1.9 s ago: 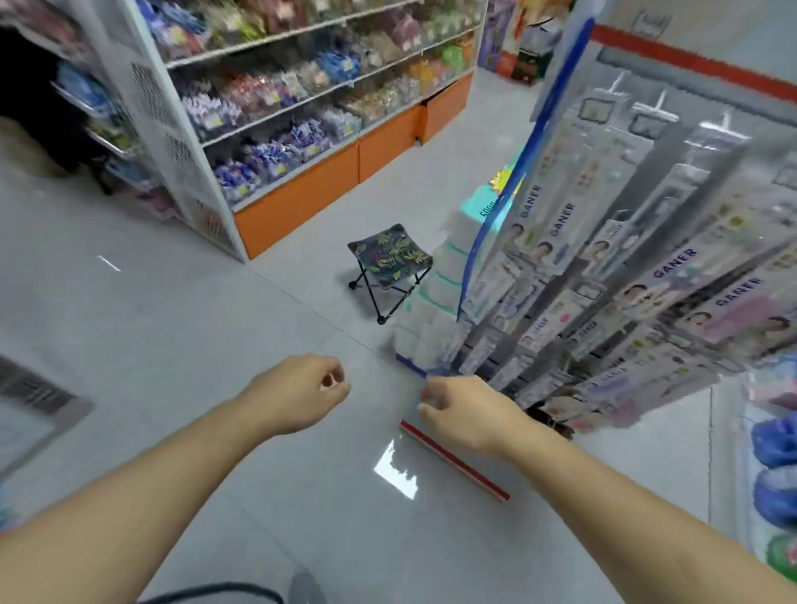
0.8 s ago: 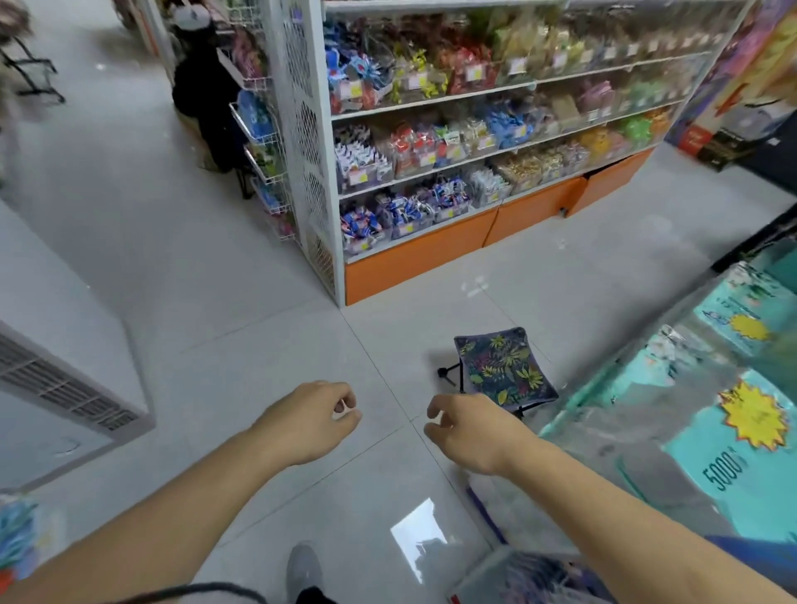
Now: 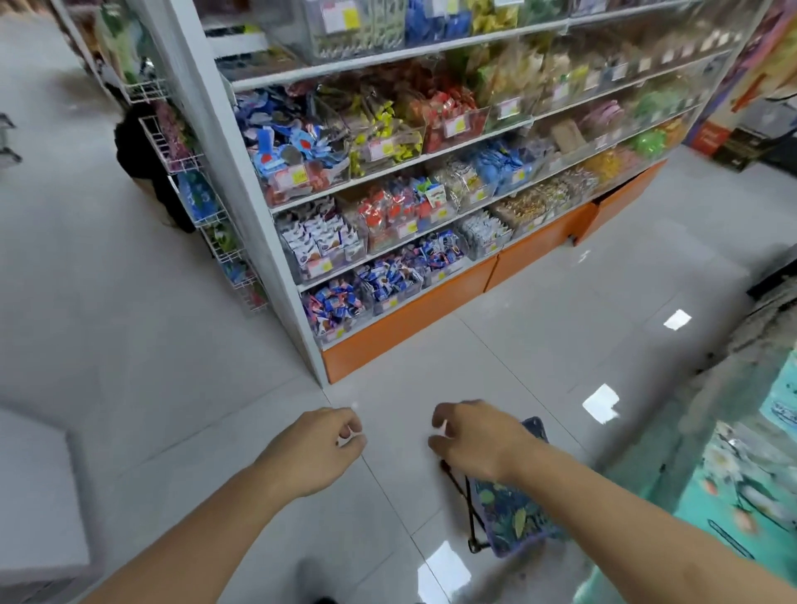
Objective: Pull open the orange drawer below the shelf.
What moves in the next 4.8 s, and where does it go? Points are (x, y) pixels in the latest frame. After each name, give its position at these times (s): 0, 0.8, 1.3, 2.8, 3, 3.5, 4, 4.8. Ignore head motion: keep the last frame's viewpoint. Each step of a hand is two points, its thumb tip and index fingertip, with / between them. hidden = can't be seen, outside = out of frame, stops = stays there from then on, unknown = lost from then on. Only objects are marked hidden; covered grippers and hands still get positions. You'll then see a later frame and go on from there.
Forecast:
orange drawer: (408, 320) (408, 320) (408, 320) (408, 320) (408, 320) (403, 321) (411, 325) (428, 337)
left hand: (362, 437)/(359, 438) (371, 256)/(369, 259) (382, 238)/(381, 239) (431, 333)/(427, 333) (428, 339)/(421, 337) (401, 318)/(381, 317) (413, 335)/(396, 339) (431, 358)/(434, 353)
right hand: (432, 435)/(437, 424) (405, 249)/(410, 253) (407, 219)/(412, 224) (438, 330)/(439, 332) (443, 330)/(440, 328) (410, 313)/(417, 297) (427, 330)/(430, 315) (454, 343)/(451, 342)

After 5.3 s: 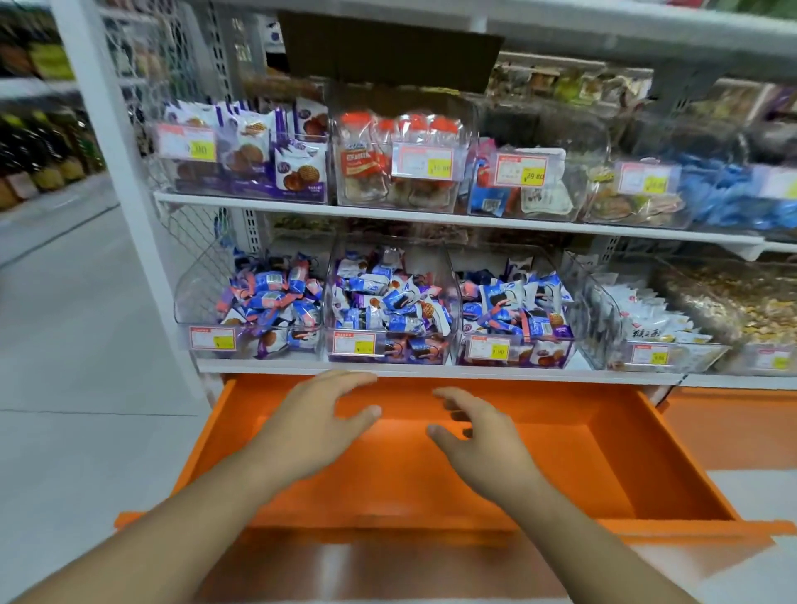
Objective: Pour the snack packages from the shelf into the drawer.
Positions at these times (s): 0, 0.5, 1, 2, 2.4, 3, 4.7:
pair of blue-and-white cookie packets: hidden (369, 280) (384, 272) (279, 411) (270, 440) stops
bunch of blue-and-white cookie packets: hidden hidden hidden hidden hidden (380, 305) (326, 314)
left hand: (379, 406)/(378, 371) (350, 323)/(336, 281) (329, 312)/(327, 287) (246, 426)/(236, 407) unknown
right hand: (427, 425)/(431, 385) (361, 298)/(367, 256) (385, 278)/(382, 266) (273, 427)/(291, 405) (257, 451)/(274, 423) (318, 363)/(312, 344) (324, 294)/(326, 287)

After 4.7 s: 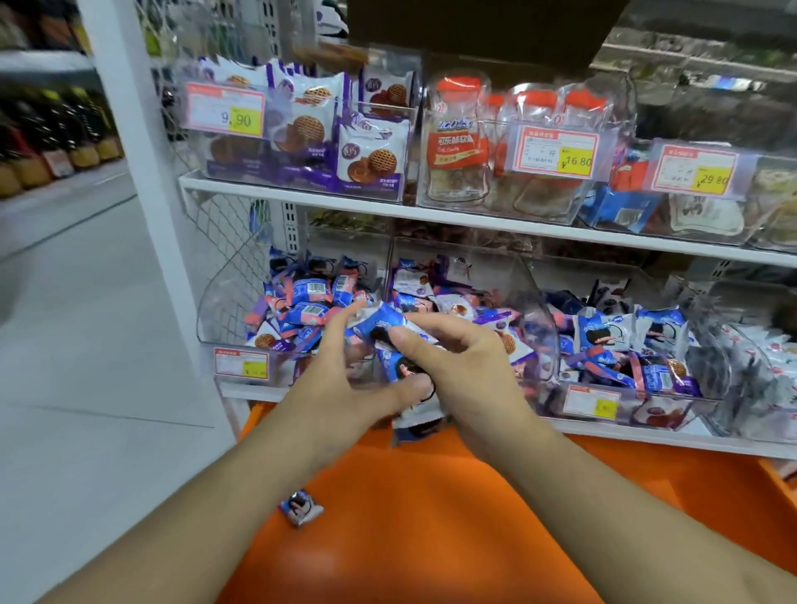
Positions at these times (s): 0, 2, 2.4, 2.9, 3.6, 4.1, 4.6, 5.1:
bunch of blue-and-white cookie packets: (401, 367) (310, 508) stops
blue-and-white cookie packet: hidden (404, 351) (411, 349) (414, 343) (359, 339) (330, 382) (280, 466) hidden
blue-and-white cookie packet: hidden (462, 352) hidden hidden (463, 313) (353, 381) (294, 446) hidden
left hand: (430, 381)/(375, 296) (372, 424)/(374, 370) (388, 388)/(391, 339) (417, 360)/(414, 338) (365, 352)/(362, 310) (285, 423)/(322, 336) (241, 483)/(260, 433) (346, 401)/(356, 357)
right hand: (397, 333)/(396, 322) (358, 440)/(340, 424) (419, 348)/(421, 327) (439, 332)/(431, 314) (460, 326)/(470, 313) (346, 391)/(359, 372) (283, 468)/(304, 451) (343, 444)/(334, 424)

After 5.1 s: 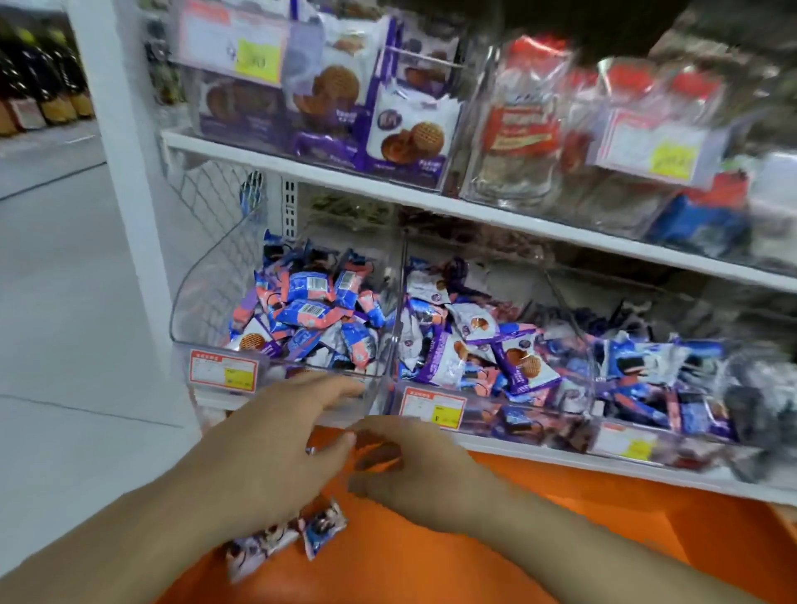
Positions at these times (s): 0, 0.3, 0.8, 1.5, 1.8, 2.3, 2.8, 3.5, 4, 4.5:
pair of purple-and-white waffle packets: (427, 286) (427, 286) (427, 286) (451, 288) (497, 275) (578, 395) (623, 538) (635, 542) (619, 544) (619, 544)
bunch of purple-and-white waffle packets: hidden hidden hidden hidden hidden (454, 349) (454, 349) (454, 349) (454, 349) (510, 360)
left hand: (359, 429)/(372, 374) (401, 404)/(404, 312) (412, 370)/(396, 290) (403, 372)/(396, 298) (400, 368)/(397, 299) (571, 460)/(555, 410) (610, 552)/(596, 512) (571, 579)/(571, 531) (541, 434)/(554, 397) (445, 358)/(455, 329)
right hand: (349, 478)/(338, 452) (473, 347)/(472, 313) (438, 307)/(452, 262) (432, 295)/(441, 265) (475, 278)/(488, 280) (569, 351)/(554, 339) (625, 529)/(619, 494) (648, 549)/(659, 523) (615, 391)/(606, 379) (542, 379)/(521, 355)

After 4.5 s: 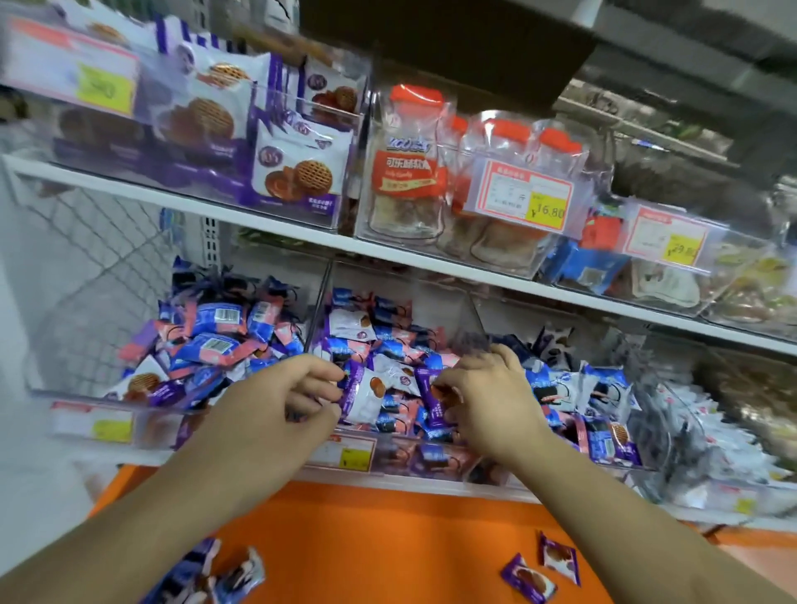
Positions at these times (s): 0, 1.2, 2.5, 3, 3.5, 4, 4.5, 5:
bunch of purple-and-white waffle packets: (430, 394) (310, 382) (269, 359) (459, 519) (529, 569) (514, 567) stops
left hand: (339, 405)/(350, 373) (290, 366)/(291, 373) (255, 386)/(229, 347) (477, 539)/(480, 519) (532, 577)/(514, 557) outside/(521, 577) (367, 412)/(371, 346) (319, 378)/(317, 321)
right hand: (456, 414)/(437, 389) (343, 380)/(337, 346) (357, 352)/(353, 341) (506, 551)/(492, 514) (562, 571)/(565, 545) (580, 589)/(577, 528) (444, 434)/(430, 394) (406, 370)/(397, 362)

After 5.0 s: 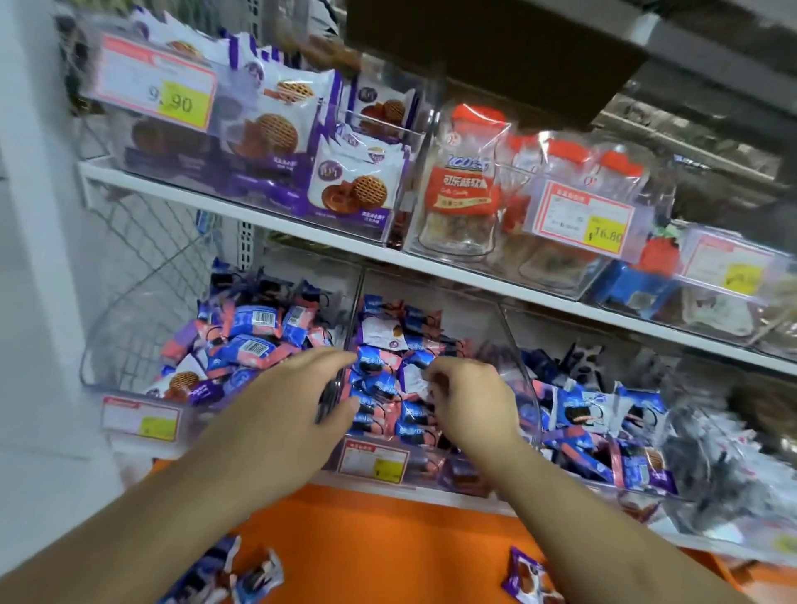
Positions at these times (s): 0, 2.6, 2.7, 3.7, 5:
small purple-and-white waffle packets: (417, 377) (578, 598) (584, 596) hidden (574, 598)
bunch of blue-and-pink cookie packets: hidden (438, 375) (438, 375) (373, 357) (402, 345)
left hand: (362, 389)/(359, 332) outside/(565, 582) outside/(566, 575) (353, 387)/(354, 321) (355, 381)/(353, 318)
right hand: (439, 382)/(429, 373) outside/(584, 559) outside/(577, 558) (355, 393)/(378, 314) (392, 367)/(405, 320)

